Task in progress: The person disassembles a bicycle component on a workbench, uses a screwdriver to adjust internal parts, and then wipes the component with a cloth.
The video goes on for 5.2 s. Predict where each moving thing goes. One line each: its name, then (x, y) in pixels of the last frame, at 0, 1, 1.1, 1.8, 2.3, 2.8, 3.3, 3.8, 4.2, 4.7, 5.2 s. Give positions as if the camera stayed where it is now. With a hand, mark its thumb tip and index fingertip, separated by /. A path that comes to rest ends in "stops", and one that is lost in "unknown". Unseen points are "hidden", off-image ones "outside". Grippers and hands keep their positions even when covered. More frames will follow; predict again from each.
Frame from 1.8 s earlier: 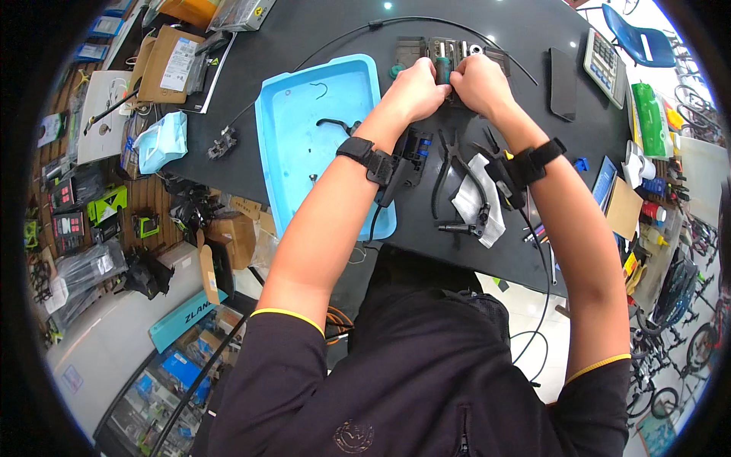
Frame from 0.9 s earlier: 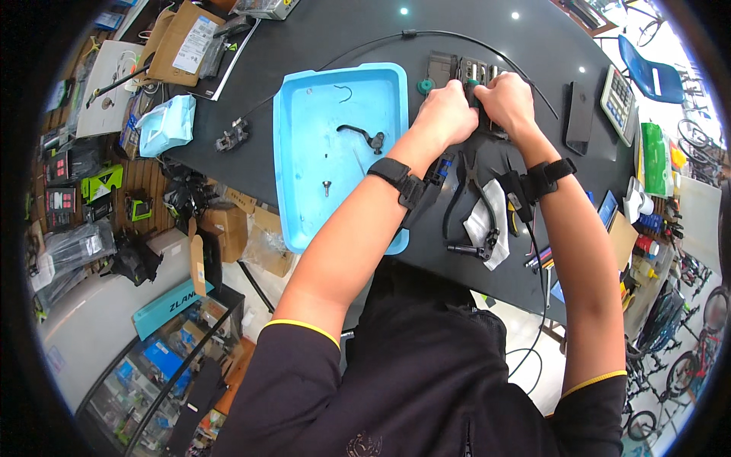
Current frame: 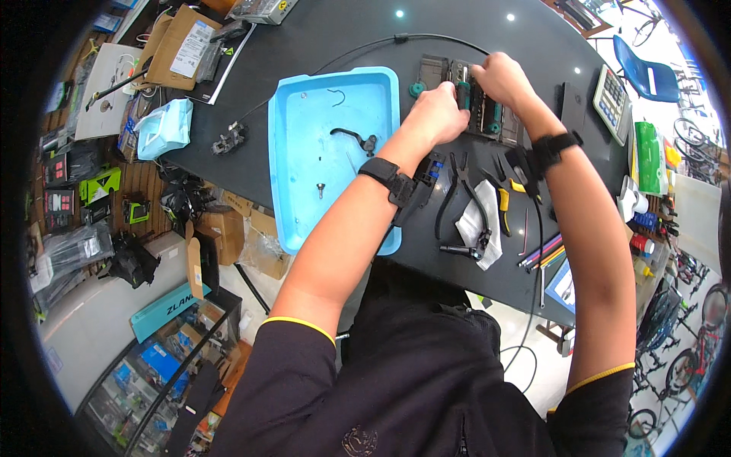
socket set case with green-handled tools: (471, 101) (472, 103) (473, 102) (470, 100) (466, 100) (471, 101) (471, 102) (471, 102) (478, 108) (488, 117) (488, 113)
small green thumbwheel disc: (417, 88) (417, 88) (417, 88) (409, 77) hidden hidden hidden hidden hidden hidden (480, 159)
left hand: (466, 113)/(450, 103) (465, 114)/(443, 104) (464, 112)/(440, 98) (424, 75)/(418, 70) (444, 73)/(442, 60) (443, 118)/(446, 89) (457, 92)/(450, 71) (456, 88)/(437, 66) (462, 106)/(454, 84) (469, 112)/(478, 86) (457, 119)/(461, 95)
right hand: (475, 70)/(485, 74) (497, 78)/(502, 76) (497, 88)/(503, 85) (431, 120)/(429, 95) (457, 79)/(452, 75) (456, 122)/(455, 99) (456, 124)/(458, 99) (455, 120)/(455, 101) (476, 129)/(473, 108) (492, 126)/(490, 123) (506, 126)/(506, 115)

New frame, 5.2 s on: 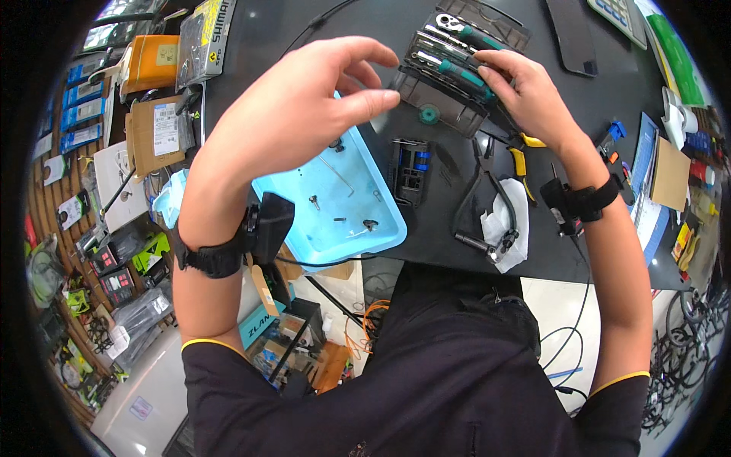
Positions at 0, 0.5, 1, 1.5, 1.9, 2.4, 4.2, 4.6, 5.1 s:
socket set case with green-handled tools: (457, 63) (471, 59) stops
left hand: (387, 99)/(389, 65) (433, 56)/(438, 42) (443, 55)/(445, 43) (441, 56)/(442, 46) (437, 58)/(439, 48) (437, 56)/(445, 46) (484, 63)/(475, 53) stops
right hand: (484, 71)/(481, 56) (504, 61)/(499, 47) (485, 79)/(488, 53) (485, 69)/(489, 55) (482, 57)/(487, 54) (490, 55)/(488, 49) (503, 87)/(509, 66) (501, 88)/(508, 67) (495, 81)/(498, 64)

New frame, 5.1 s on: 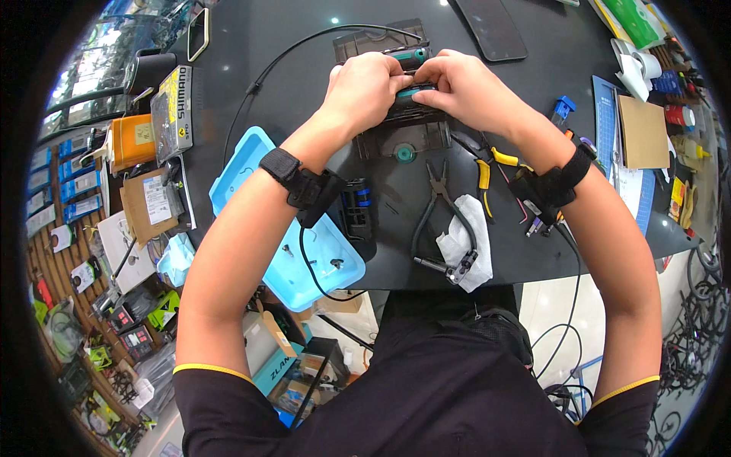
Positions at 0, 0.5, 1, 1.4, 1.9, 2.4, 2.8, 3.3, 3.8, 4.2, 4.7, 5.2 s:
socket set case with green-handled tools: (395, 85) (396, 87) (394, 88) (390, 90) (392, 89) (392, 87) (393, 87) (392, 89) (393, 87) (390, 86) (389, 107) (389, 107)
black curved tweezers: hidden hidden hidden hidden hidden hidden hidden hidden hidden hidden (429, 239) (559, 239)
left hand: (408, 79)/(395, 76) (389, 89)/(393, 82) (393, 86)/(397, 77) (360, 99)/(362, 86) (366, 96)/(368, 84) (364, 96)/(366, 85) (366, 99)/(379, 79) (369, 99)/(384, 77) (371, 99)/(383, 78) (335, 99)/(349, 78) (394, 250)/(396, 237) (408, 205)/(401, 195)
right hand: (420, 100)/(421, 81) (427, 79)/(424, 75) (415, 82)/(415, 76) (413, 80)/(413, 75) (417, 80)/(416, 76) (417, 79)/(414, 75) (424, 76)/(421, 72) (420, 81)/(419, 76) (422, 77)/(420, 73) (421, 81)/(418, 75) (461, 245)/(467, 235) (562, 255)/(551, 250)

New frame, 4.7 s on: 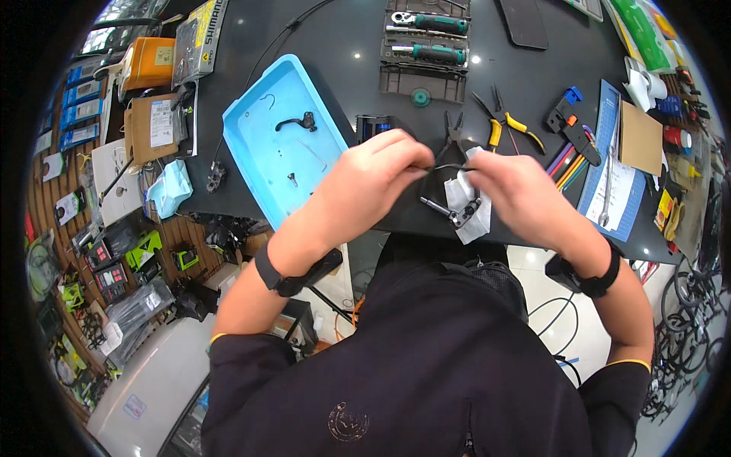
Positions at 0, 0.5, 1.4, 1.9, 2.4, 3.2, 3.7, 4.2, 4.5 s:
black brake lever body with clamp: (459, 213) (459, 213) (457, 212) (466, 210) (526, 323) outside (571, 438) (582, 404) (575, 387)
black curved tweezers: (450, 167) (559, 197) (591, 266) (571, 279) (590, 361) (596, 433) (602, 425) (593, 411) (589, 399)
left hand: (417, 171)/(423, 157) (424, 149)/(419, 138) (433, 218)/(422, 195) (464, 226)/(460, 204) (499, 372)/(540, 280) (567, 419)/outside (569, 418)/(590, 432) (570, 398)/(593, 394) (558, 384)/(591, 376)
right hand: (477, 177)/(482, 173) (560, 212)/(550, 207) (587, 278)/(579, 270) (568, 291)/(563, 275) (578, 360)/(586, 355) (582, 426)/(599, 439) (591, 418)/(608, 430) (588, 405)/(604, 417) (592, 392)/(603, 403)

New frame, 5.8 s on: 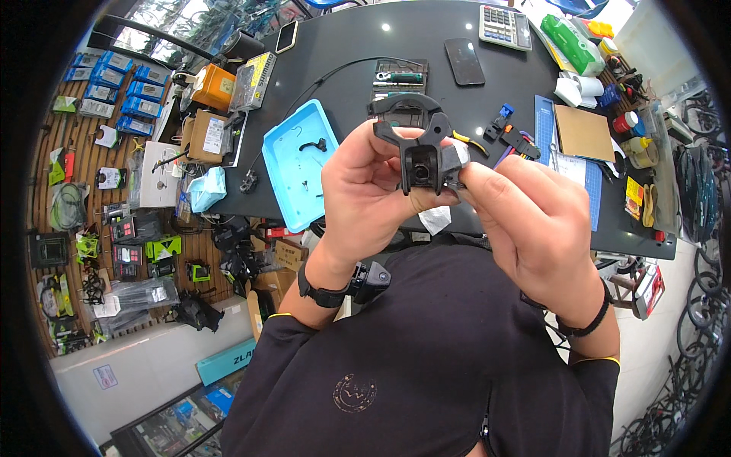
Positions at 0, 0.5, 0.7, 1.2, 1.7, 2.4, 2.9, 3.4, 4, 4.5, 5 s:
black curved tweezers: (459, 186) (458, 186) (457, 189) (462, 186) (493, 199) (489, 184) (487, 162) (496, 188) (500, 192) (489, 185) (496, 187)
left hand: (450, 196)/(424, 133) (446, 207)/(427, 149) (445, 210)/(428, 152) (448, 207)/(429, 150) (452, 203)/(422, 138) (454, 201)/(421, 129) (416, 172)/(432, 125) (440, 196)/(429, 122) (454, 197)/(428, 120) (448, 193)/(428, 136) (450, 194)/(421, 126)
right hand: (482, 207)/(471, 175) (486, 207)/(479, 175) (485, 204)/(483, 177) (478, 206)/(481, 186) (474, 197)/(472, 187) (485, 196)/(477, 189) (500, 183)/(484, 160) (483, 186)/(481, 174) (489, 192)/(491, 180) stops

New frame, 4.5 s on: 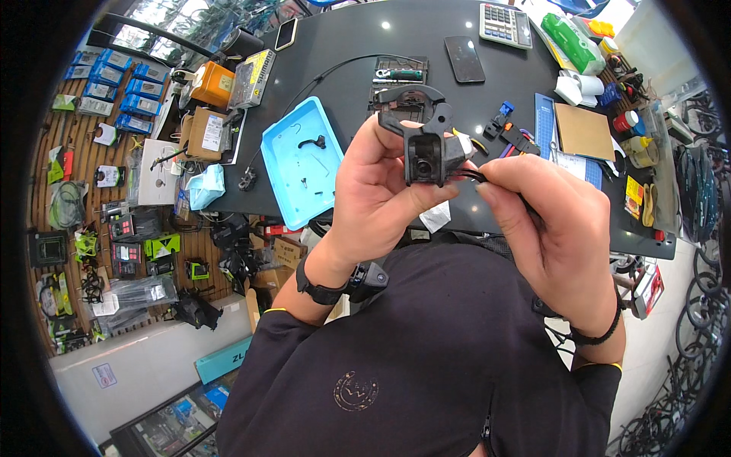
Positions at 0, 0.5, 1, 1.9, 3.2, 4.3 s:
black brake lever body with clamp: (424, 138) (412, 134) (420, 138) (438, 150) (414, 143) (411, 144)
black curved tweezers: (489, 182) (496, 184) (494, 184) (473, 183) (512, 190) (480, 189)
left hand: (447, 190)/(427, 133) (449, 191)/(420, 123) (454, 194)/(430, 128) (443, 201)/(447, 148) (433, 195)/(424, 136) (443, 195)/(420, 134)
right hand: (487, 190)/(490, 176) (490, 190)/(491, 174) (490, 191)/(492, 174) (490, 200)/(489, 180) (497, 202)/(504, 180) (473, 197)/(476, 178)

